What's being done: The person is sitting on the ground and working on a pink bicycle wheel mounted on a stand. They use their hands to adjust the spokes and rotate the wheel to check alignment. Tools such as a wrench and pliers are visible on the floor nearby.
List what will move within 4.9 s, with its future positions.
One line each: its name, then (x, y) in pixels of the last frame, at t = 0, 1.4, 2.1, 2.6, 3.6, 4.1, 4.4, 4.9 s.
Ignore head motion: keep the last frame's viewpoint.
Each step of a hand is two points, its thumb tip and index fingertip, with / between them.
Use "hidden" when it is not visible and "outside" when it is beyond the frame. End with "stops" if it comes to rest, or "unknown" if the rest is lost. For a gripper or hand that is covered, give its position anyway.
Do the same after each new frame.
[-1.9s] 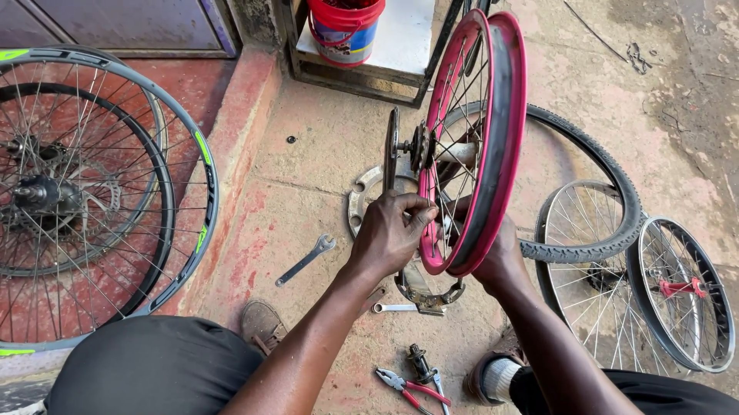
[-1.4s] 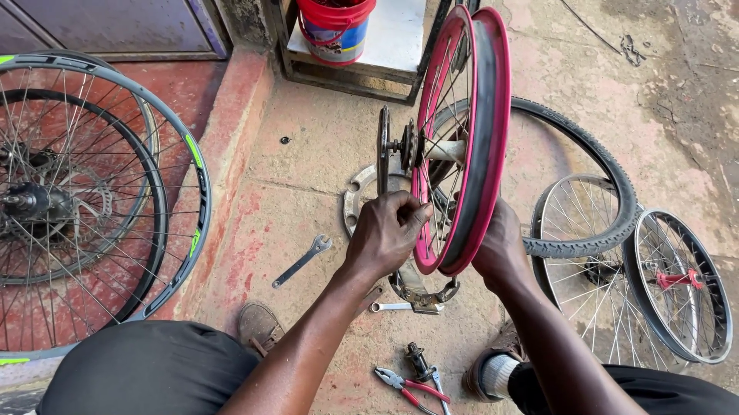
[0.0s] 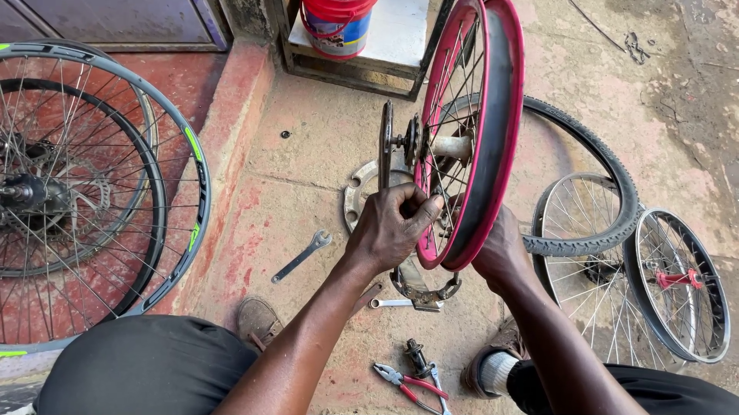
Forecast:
left hand: (440, 199)/(430, 216) (426, 208)/(428, 206) (424, 213)/(429, 211) (431, 213)/(436, 209) (429, 209)/(429, 202) stops
right hand: (451, 220)/(455, 211) (433, 229)/(436, 212) (430, 229)/(432, 225) (421, 228)/(428, 222) (428, 231)/(422, 216) (450, 224)/(447, 210) (427, 228)/(428, 215) (418, 230)/(423, 219)

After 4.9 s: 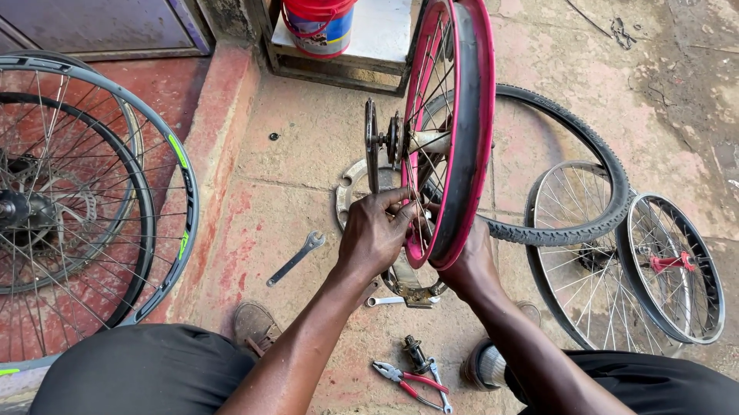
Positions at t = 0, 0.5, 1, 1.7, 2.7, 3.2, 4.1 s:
left hand: (412, 205)/(413, 195) (410, 206)/(413, 196) (414, 210)/(414, 204) (412, 207)/(412, 203) (382, 228)/(383, 232) (386, 221)/(389, 215) (400, 216)/(412, 191)
right hand: (403, 228)/(408, 216) (413, 224)/(420, 213) (432, 221)/(432, 215) (454, 191)/(461, 197) (494, 199)/(485, 193) (481, 202)/(474, 195) (473, 200)/(469, 201)

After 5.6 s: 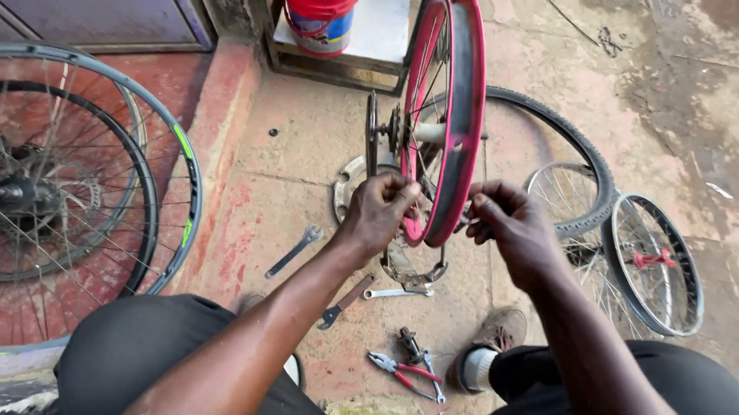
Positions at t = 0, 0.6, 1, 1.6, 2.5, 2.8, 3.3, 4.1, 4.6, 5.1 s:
left hand: (417, 186)/(417, 195) (385, 115)/(406, 118) (430, 184)/(417, 189) (422, 142)/(445, 155) (414, 168)/(407, 175) (424, 152)/(415, 167) (411, 173)/(415, 180) (403, 158)/(410, 165) (425, 165)/(423, 173) (413, 141)/(416, 135)
right hand: (477, 196)/(469, 192) (467, 204)/(460, 202) (463, 196)/(458, 199) (457, 196)/(454, 203) (453, 198)/(450, 205) (449, 197)/(446, 204) (443, 197)/(440, 202) (443, 198)/(442, 209) stops

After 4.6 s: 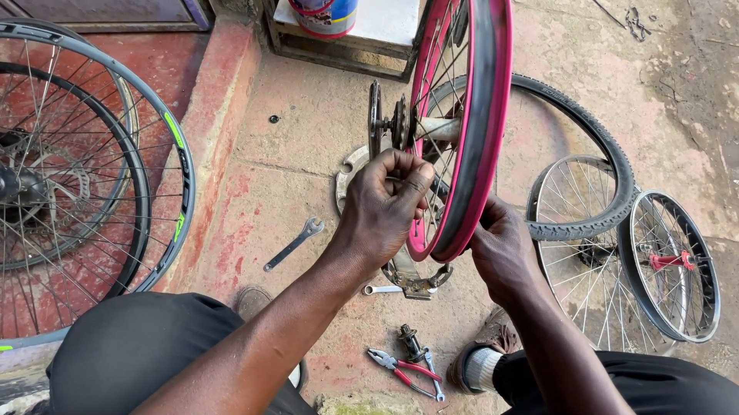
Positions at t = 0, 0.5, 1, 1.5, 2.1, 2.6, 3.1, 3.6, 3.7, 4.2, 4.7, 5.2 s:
pink bicycle wheel: (456, 127) (456, 126) (456, 125) (456, 120) (455, 125) (451, 125) (433, 119) (424, 119) stops
left hand: (429, 169)/(427, 177) (415, 144)/(420, 135) (419, 197)/(417, 186) (415, 201)/(416, 189) (416, 207)/(420, 189) (417, 197)/(425, 183) (441, 226)/(428, 215) (432, 210)/(426, 216) (433, 207)/(423, 210) (430, 206)/(421, 208) (447, 211)/(439, 209) (443, 215)/(435, 199)
right hand: (446, 205)/(447, 217) (451, 205)/(450, 215) (432, 215)/(435, 226) (433, 213)/(432, 205) (435, 216)/(437, 209) (426, 225)/(438, 218) (442, 215)/(439, 199) (441, 214)/(437, 208) (439, 210)/(436, 206) (446, 222)/(450, 213) (444, 214)/(442, 202) (443, 211)/(438, 209)

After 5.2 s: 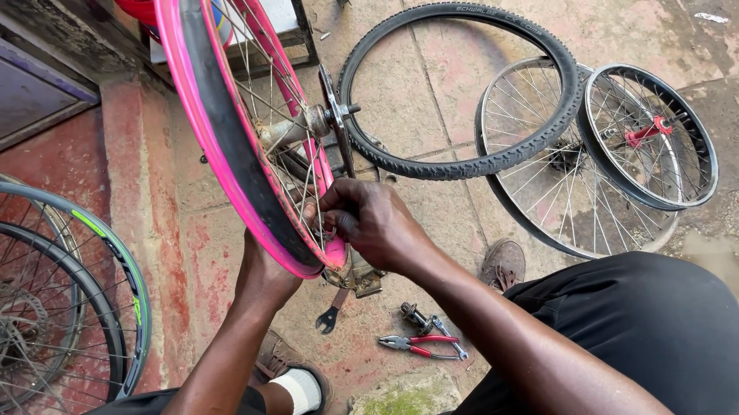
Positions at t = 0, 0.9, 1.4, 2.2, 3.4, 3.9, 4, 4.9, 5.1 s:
pink bicycle wheel: (256, 129) (279, 126) (271, 129) (272, 130) (267, 130) (267, 125) (271, 125) stops
left hand: (327, 218)/(319, 202) (286, 203)/(311, 216) (314, 227)/(315, 233) (325, 227)/(323, 225) (326, 231)/(323, 232) (328, 229)/(324, 234) (331, 234)/(324, 241) (333, 234)/(321, 247) (332, 236)/(320, 234)
right hand: (329, 212)/(321, 214) (321, 223)/(332, 216) (348, 203)/(346, 192) (339, 208)/(334, 198) (332, 220)/(325, 205) (333, 209)/(326, 207) (333, 212)/(323, 211) (338, 216)/(332, 210) (350, 214)/(340, 209)

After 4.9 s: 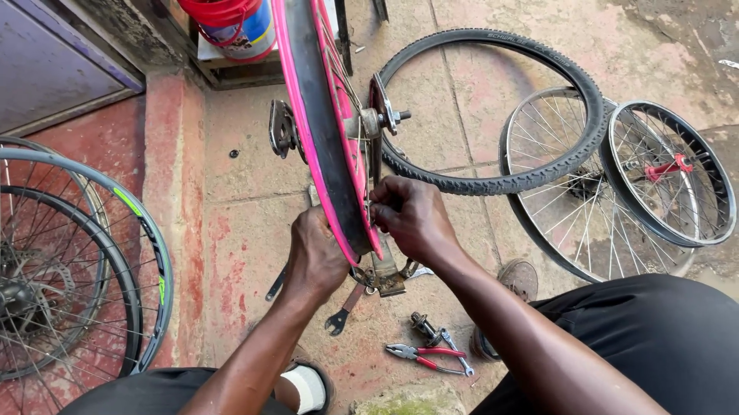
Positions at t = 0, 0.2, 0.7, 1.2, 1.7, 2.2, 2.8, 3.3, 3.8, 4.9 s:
pink bicycle wheel: (329, 124) (327, 122) (325, 121) (317, 122) stops
small round metal spoke wrench: (372, 212) (375, 212) (369, 214) (370, 209) (367, 220) (365, 221) (364, 217) (363, 217) (362, 213) (388, 194)
left hand: (371, 227)/(357, 239) (372, 229)/(358, 226) (367, 231)/(363, 223) (361, 215)/(357, 222) (361, 209)/(356, 221) (375, 232)/(367, 198) (368, 221)/(368, 201) (373, 227)/(377, 218) (374, 231)/(381, 225) (361, 230)/(353, 204)
right hand: (375, 212)/(370, 206) (387, 210)/(378, 205) (373, 204)/(365, 199) (378, 204)/(367, 196) (369, 204)/(356, 204) (374, 205)/(366, 201) (372, 209)/(368, 203) (373, 213)/(366, 211) (360, 229)/(363, 208) (402, 184)/(385, 177)

